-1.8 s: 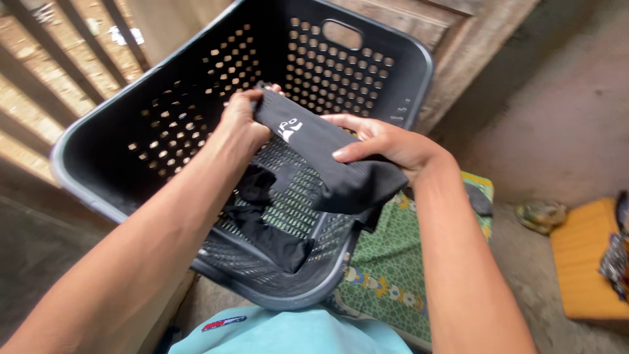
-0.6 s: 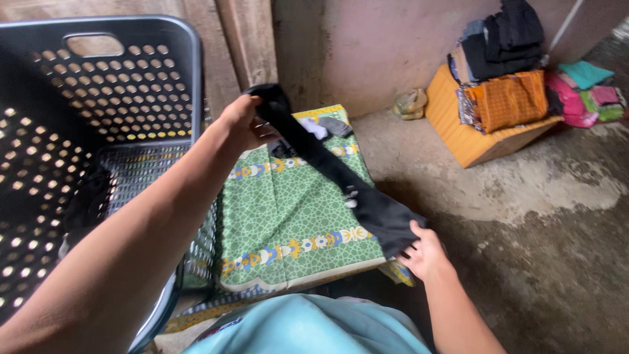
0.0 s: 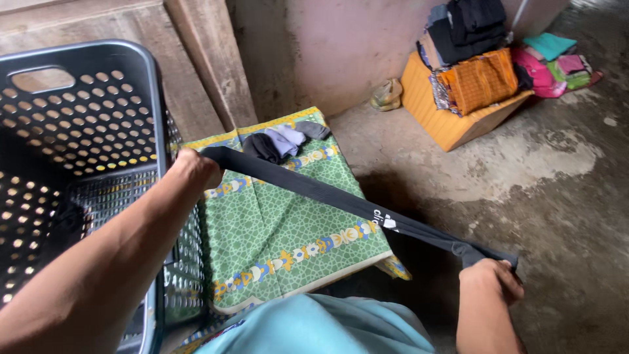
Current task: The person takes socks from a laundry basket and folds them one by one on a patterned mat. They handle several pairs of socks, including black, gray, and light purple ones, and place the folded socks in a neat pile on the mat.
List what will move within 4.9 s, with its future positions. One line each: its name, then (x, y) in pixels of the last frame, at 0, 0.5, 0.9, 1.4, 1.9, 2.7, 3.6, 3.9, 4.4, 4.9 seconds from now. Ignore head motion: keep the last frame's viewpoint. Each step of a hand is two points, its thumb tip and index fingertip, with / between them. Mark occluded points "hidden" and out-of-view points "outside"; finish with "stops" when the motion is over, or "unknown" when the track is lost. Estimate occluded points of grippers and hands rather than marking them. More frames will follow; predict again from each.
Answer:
long black sock with white logo: (354, 206) (286, 216) (302, 207) (281, 212) stops
black perforated laundry basket: (88, 197) (88, 197) (88, 197) (88, 197) (88, 197) outside outside outside (126, 170) (367, 87)
left hand: (196, 146)/(207, 149) (240, 130)/(244, 132) (255, 145)/(257, 150) (81, 172)/(126, 187) (61, 330)/(64, 331) (39, 319)/(58, 329) outside outside (131, 213)/(105, 225) (338, 181)/(326, 177)
right hand: (489, 248)/(487, 251) (352, 244)/(351, 248) (387, 262)/(385, 264) (270, 158)/(269, 158) (91, 252)/(87, 248) (127, 181)/(135, 182) (132, 202)/(129, 205) (156, 183)/(152, 184) (274, 170)/(277, 168) (430, 145)/(405, 153)

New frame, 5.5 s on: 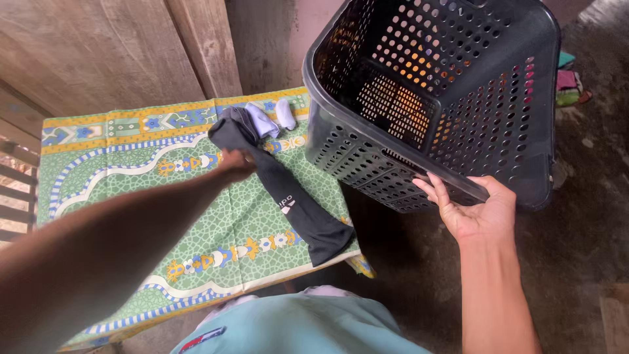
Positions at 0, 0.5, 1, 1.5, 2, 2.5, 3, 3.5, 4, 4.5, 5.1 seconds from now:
long black sock with white logo: (282, 190) (293, 189) (267, 185) (184, 194) (193, 177) stops
black perforated laundry basket: (428, 103) (420, 104) (422, 99) (400, 102) (386, 124) (390, 112) (378, 92) (374, 87) (375, 91) (363, 77) (295, 90)
light purple sock bundle: (261, 121) (261, 121) (261, 121) (261, 121) (261, 121) (261, 121) (261, 121) (258, 110) (212, 127) (122, 180) (122, 180)
small pale gray rolled sock: (285, 113) (285, 113) (285, 113) (285, 113) (285, 113) (285, 113) (285, 113) (285, 113) (285, 113) (268, 117) hidden
left hand: (257, 167)/(258, 163) (249, 162)/(255, 154) (199, 170)/(204, 163) (120, 198)/(125, 183) (252, 170)/(255, 157) (268, 152)/(267, 143) (260, 165)/(261, 155) (273, 156)/(288, 140) (236, 179)/(230, 169) (258, 145)/(268, 132) (162, 209)/(169, 193)
right hand: (471, 173)/(437, 173) (446, 181)/(419, 178) (444, 176)/(425, 172) (427, 171)/(407, 169) (455, 226)/(431, 223) (459, 193)/(431, 205) (466, 182)/(440, 200) (455, 181)/(433, 176) (460, 186)/(432, 196) (448, 172)/(427, 171) (458, 196)/(427, 195)

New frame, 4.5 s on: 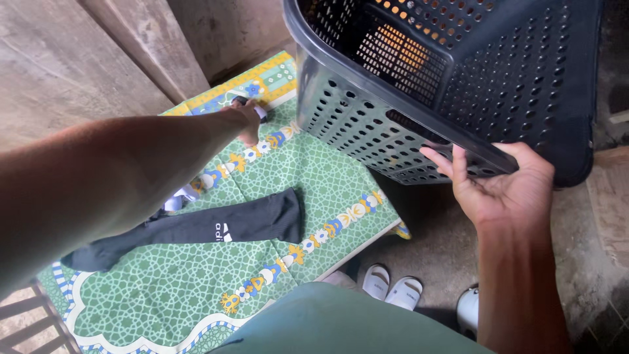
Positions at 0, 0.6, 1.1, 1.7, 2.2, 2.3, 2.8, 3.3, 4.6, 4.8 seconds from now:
long black sock with white logo: (197, 226) (197, 226) (108, 324) (132, 313) (152, 286) (152, 286) (152, 286) (154, 285) (147, 286) (137, 282)
black perforated laundry basket: (442, 79) (427, 97) (374, 117) (360, 115) (315, 147) stops
left hand: (251, 141)/(256, 122) (167, 238)/(168, 217) (195, 295)/(201, 287) (185, 321)/(169, 313) (219, 348)/(196, 337) outside/(211, 353) outside outside outside/(62, 256) outside/(11, 237)
right hand: (494, 143)/(461, 141) (513, 171)/(465, 168) (498, 180)/(461, 153) (533, 179)/(504, 188) (246, 315)/(252, 306) (210, 342)/(213, 310) outside/(189, 326) outside/(186, 331) outside/(201, 349) outside

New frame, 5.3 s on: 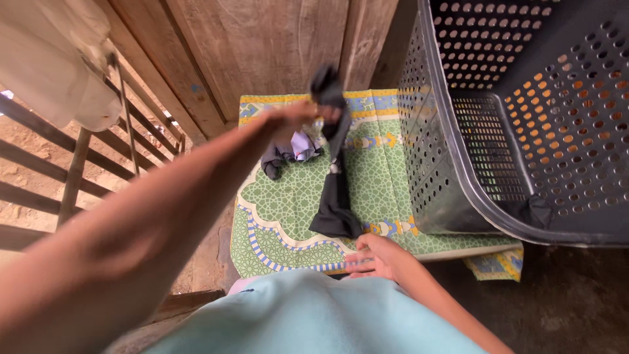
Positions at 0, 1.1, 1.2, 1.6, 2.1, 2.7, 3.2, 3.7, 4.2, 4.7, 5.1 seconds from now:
long black sock with white logo: (336, 162) (333, 175) (336, 171) (338, 183) (338, 183) (338, 183) (340, 176) (351, 160) (357, 98) (351, 117) (323, 175)
light purple sock bundle: (302, 146) (302, 146) (302, 146) (296, 140) (284, 121) (294, 124) (306, 116) stops
small pale gray rolled sock: hidden hidden hidden hidden hidden (309, 123) (337, 111) stops
dark gray sock bundle: (285, 150) (274, 132) (276, 129) (279, 135) (270, 114) stops
dark gray rolled sock: (271, 164) (262, 140) (265, 142) (271, 148) (265, 127) (257, 128) stops
left hand: (335, 115)/(336, 114) (296, 172)/(295, 149) (300, 156)/(285, 136) (288, 147)/(260, 154) (274, 135)/(258, 130) (267, 155)/(254, 150) (309, 228)/(300, 227) (348, 169)/(353, 162) (361, 51)/(368, 64) (305, 137)/(327, 126) (246, 233)/(245, 232)
right hand: (359, 246)/(356, 250) (333, 197)/(342, 201) (321, 173)/(332, 167) (294, 146)/(311, 139) (284, 132)/(299, 129) (298, 136)/(321, 131) (348, 241)/(352, 226) (373, 160)/(372, 164) (396, 77)/(386, 78) (341, 140)/(339, 136) (337, 213)/(340, 215)

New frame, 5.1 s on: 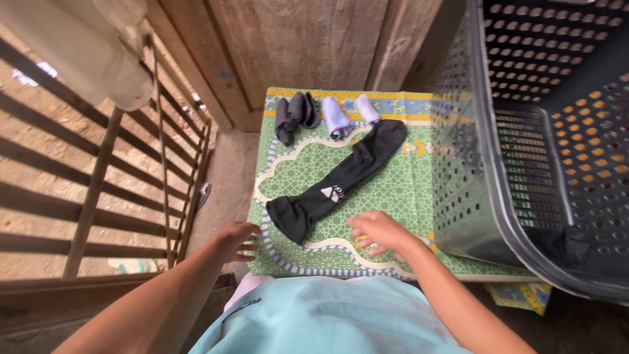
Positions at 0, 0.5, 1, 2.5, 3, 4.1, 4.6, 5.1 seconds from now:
long black sock with white logo: (339, 182) (325, 189) (319, 178) (277, 242) stops
light purple sock bundle: (336, 117) (336, 117) (306, 119) (306, 172) (317, 184) (314, 181) (316, 180) (297, 175)
left hand: (259, 232)/(259, 231) (264, 229)/(263, 231) (269, 206)/(269, 209) (305, 145)/(319, 143) (308, 153)/(338, 149) (288, 161)/(303, 150) (283, 163)/(288, 152) (264, 144)/(281, 140)
right hand: (350, 222)/(354, 222) (328, 141)/(336, 140) (321, 137)/(326, 125) (333, 154)/(333, 150) (317, 166)/(311, 140) (330, 154)/(334, 174) (337, 170)/(334, 176) (324, 160)/(314, 173)

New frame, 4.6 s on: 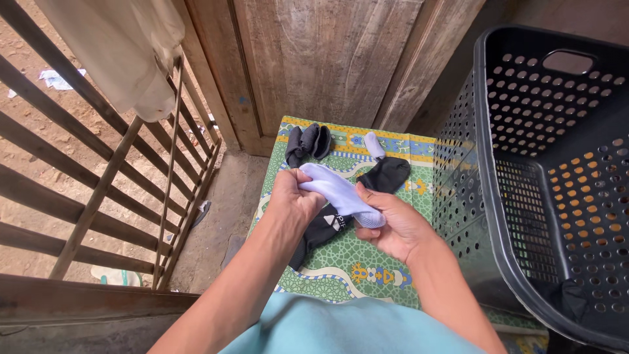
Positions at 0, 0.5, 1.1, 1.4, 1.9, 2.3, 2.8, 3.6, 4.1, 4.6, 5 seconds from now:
light purple sock bundle: (340, 195) (329, 187) (353, 194) (337, 192) (342, 205) (338, 205) (356, 161) (353, 146) stops
dark gray sock bundle: (316, 140) (316, 140) (316, 140) (316, 140) (316, 140) (316, 140) (316, 140) (323, 126) (332, 124) (315, 178) (323, 192)
left hand: (307, 176)/(312, 167) (296, 156)/(311, 154) (320, 173)/(325, 178) (307, 164)/(320, 170) (326, 174)/(321, 185) (319, 185)/(324, 190) (297, 182)/(303, 193) (285, 196)/(293, 204) (276, 205)/(283, 215) (308, 183)/(321, 190) (327, 186)/(331, 184)
right hand: (360, 190)/(356, 194) (350, 178)/(339, 189) (374, 183)/(368, 190) (362, 187)/(353, 203) (359, 192)/(338, 192) (347, 202)/(338, 199) (360, 162)/(368, 160) (322, 136)/(344, 139) (327, 141)/(344, 139) (331, 192)/(320, 202) (330, 198)/(335, 198)

